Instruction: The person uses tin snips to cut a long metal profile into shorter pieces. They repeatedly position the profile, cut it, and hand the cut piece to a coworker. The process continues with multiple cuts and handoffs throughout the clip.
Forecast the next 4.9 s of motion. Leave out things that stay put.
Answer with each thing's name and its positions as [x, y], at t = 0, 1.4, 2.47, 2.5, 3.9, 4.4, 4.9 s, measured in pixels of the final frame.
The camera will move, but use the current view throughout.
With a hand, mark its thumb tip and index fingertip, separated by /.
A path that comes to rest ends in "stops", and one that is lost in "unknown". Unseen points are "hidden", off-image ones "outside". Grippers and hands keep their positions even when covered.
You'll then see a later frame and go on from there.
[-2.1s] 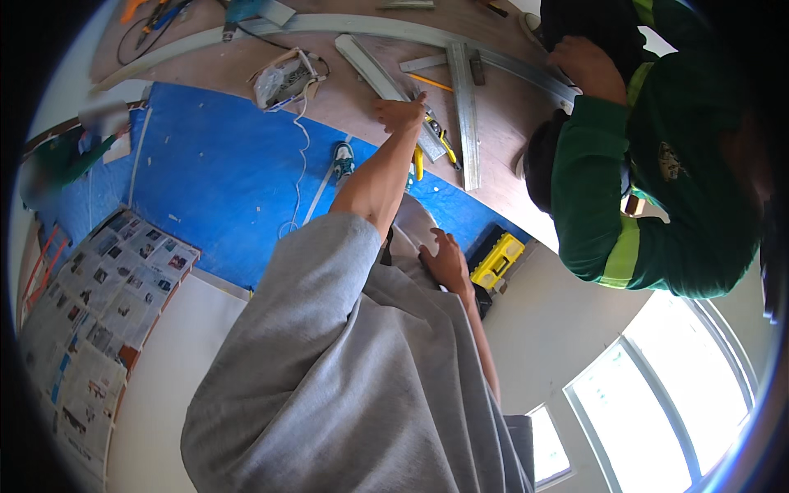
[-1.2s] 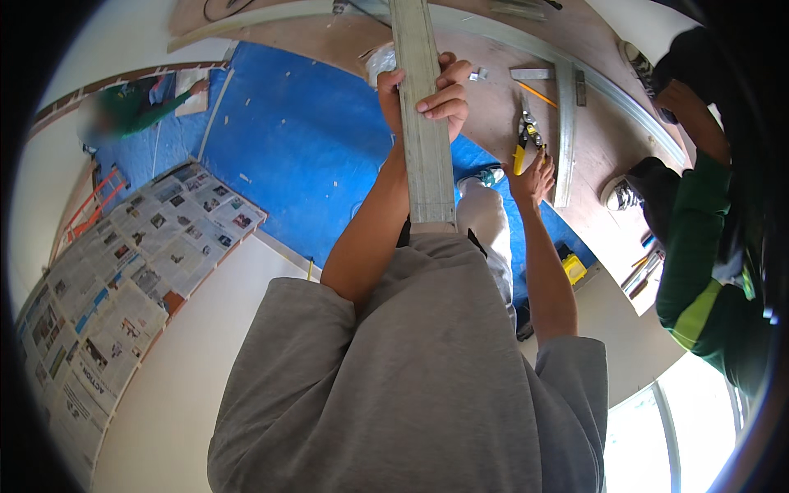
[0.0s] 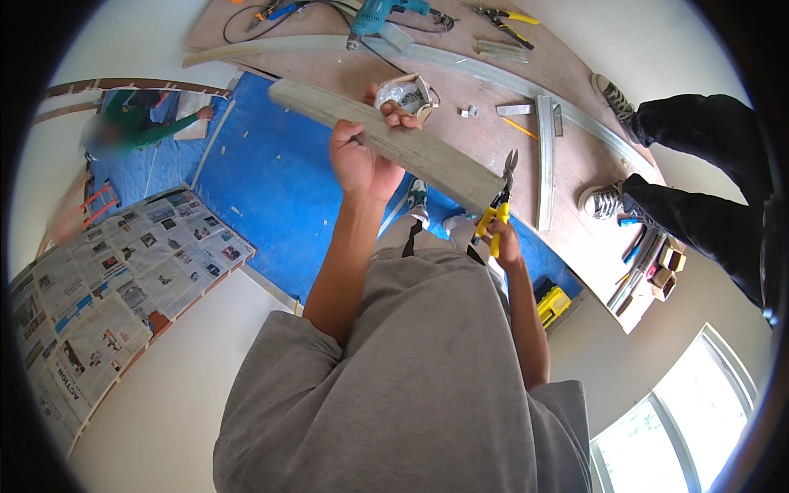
short grey metal profile: [392, 139] [370, 121] [380, 128] [381, 128] [371, 125] [376, 122] [388, 163]
yellow-handled tin snips: [499, 207] [488, 235] [493, 239] [493, 239] [485, 231] [488, 228] [496, 238]
left hand: [349, 122]/[377, 86] [317, 105]/[335, 86] [322, 111]/[344, 97] [322, 110]/[344, 97] [315, 108]/[340, 97] [327, 105]/[352, 98] [362, 147]/[381, 147]
right hand: [491, 224]/[482, 213] [465, 271]/[482, 216] [465, 278]/[486, 215] [465, 277]/[486, 215] [459, 272]/[484, 210] [459, 268]/[479, 214] [483, 274]/[486, 238]

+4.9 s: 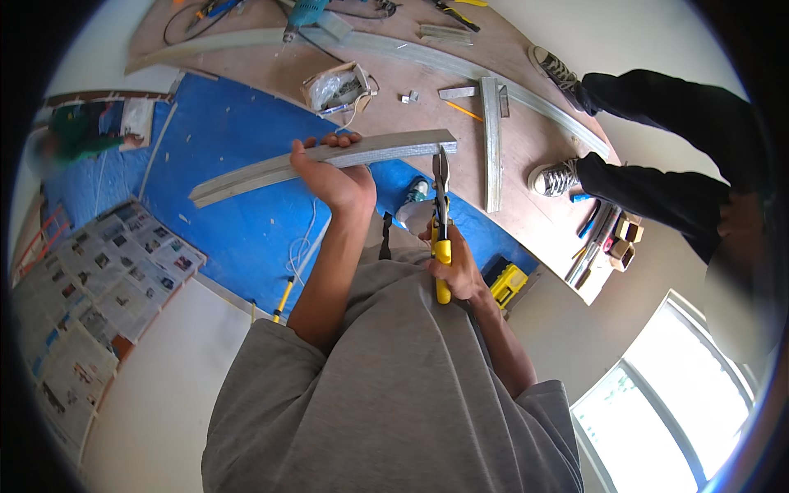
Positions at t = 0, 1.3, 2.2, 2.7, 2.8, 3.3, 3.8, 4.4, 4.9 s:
short grey metal profile: [323, 158] [375, 176] [381, 169] [380, 169] [381, 170] [381, 170] [378, 172] [387, 141] [389, 139]
yellow-handled tin snips: [441, 227] [446, 215] [450, 216] [449, 214] [449, 214] [449, 210] [448, 206] [443, 181] [442, 181]
left hand: [295, 144]/[314, 142] [363, 171]/[347, 188] [426, 164]/[420, 160] [426, 164]/[421, 160] [425, 164]/[421, 160] [430, 168]/[421, 158] [428, 166]/[422, 158] [421, 141]/[422, 131] [419, 141]/[418, 137]
right hand: [430, 264]/[431, 227] [442, 235]/[448, 222] [446, 237]/[451, 226] [448, 237]/[445, 226] [449, 237]/[446, 226] [447, 232]/[449, 220] [446, 229]/[447, 215] [441, 201]/[442, 196] [439, 200]/[440, 198]

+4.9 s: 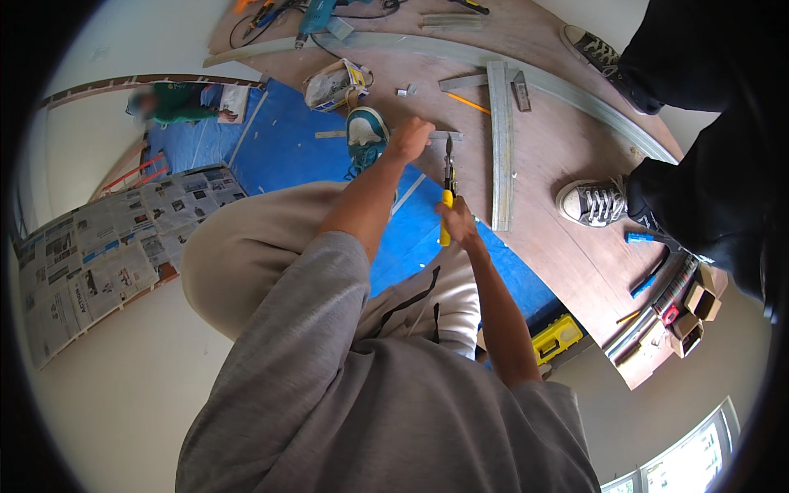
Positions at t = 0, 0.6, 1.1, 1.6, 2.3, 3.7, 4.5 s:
left hand: [428, 139]/[429, 135] [438, 139]/[432, 130] [432, 141]/[427, 131] [430, 146]/[434, 133] [418, 195]/[438, 210] [419, 196]/[447, 222] [414, 196]/[443, 225]

